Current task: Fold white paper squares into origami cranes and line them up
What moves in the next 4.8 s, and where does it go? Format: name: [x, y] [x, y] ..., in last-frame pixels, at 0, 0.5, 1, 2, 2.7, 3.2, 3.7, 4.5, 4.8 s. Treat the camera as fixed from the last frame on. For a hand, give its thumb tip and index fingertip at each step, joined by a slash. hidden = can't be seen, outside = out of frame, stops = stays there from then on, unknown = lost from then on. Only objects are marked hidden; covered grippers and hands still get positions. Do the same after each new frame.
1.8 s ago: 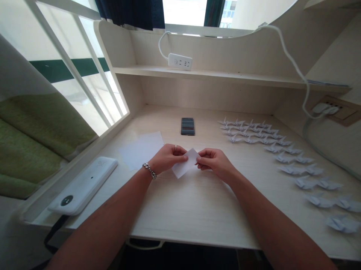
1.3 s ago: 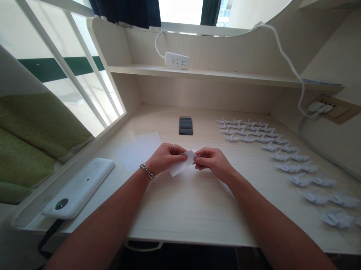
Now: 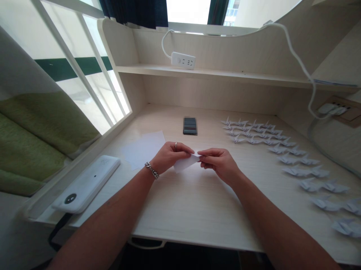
right hand: [200, 159]/[197, 153] [196, 159]/[194, 157] [197, 159]/[195, 157] [194, 156]/[195, 157] stops

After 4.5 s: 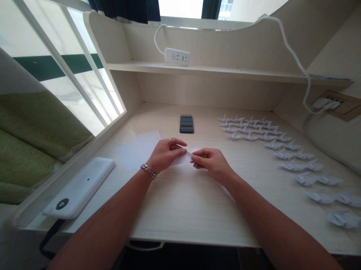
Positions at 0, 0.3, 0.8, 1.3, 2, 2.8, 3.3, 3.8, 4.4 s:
left hand: [188, 151]/[186, 146] [190, 153]/[189, 148] [189, 154]/[187, 151] [190, 154]/[189, 154] [187, 156]/[186, 156] [189, 153]/[187, 158] [188, 148]/[185, 154] [192, 153]/[191, 157] [184, 148]/[182, 152]
right hand: [192, 157]/[191, 157] [190, 157]/[191, 159] [191, 158]/[191, 155] [192, 157]/[193, 152] [197, 151]/[195, 150] [191, 157]/[193, 161] [193, 155]/[194, 159] [192, 156]/[194, 160] [197, 152]/[197, 156]

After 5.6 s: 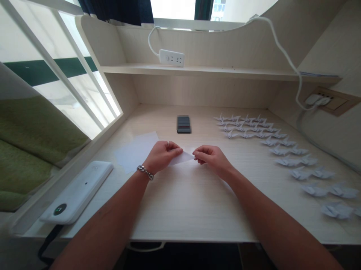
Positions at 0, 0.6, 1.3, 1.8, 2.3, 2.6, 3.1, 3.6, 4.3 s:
folded white origami paper: [180, 157] [179, 154] [191, 165] [192, 160] [189, 159] [193, 158] [191, 159] [190, 158] [187, 161]
left hand: [183, 150]/[182, 154] [180, 146]/[178, 149] [185, 158]/[186, 162] [187, 152]/[187, 155] [186, 149]/[187, 153] [189, 154]/[191, 152] [189, 157]/[190, 158] [189, 157]/[190, 152] [188, 154]/[188, 151]
right hand: [195, 155]/[194, 157] [197, 151]/[196, 155] [199, 151]/[201, 154] [202, 147]/[204, 151] [195, 152]/[199, 159] [196, 156]/[200, 160] [194, 153]/[195, 154] [194, 152]/[195, 155] [195, 155]/[191, 150]

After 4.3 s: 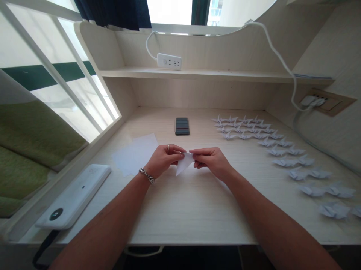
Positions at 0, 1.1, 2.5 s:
left hand: [186, 156]/[186, 153] [189, 157]/[188, 154] [191, 162]/[187, 156]

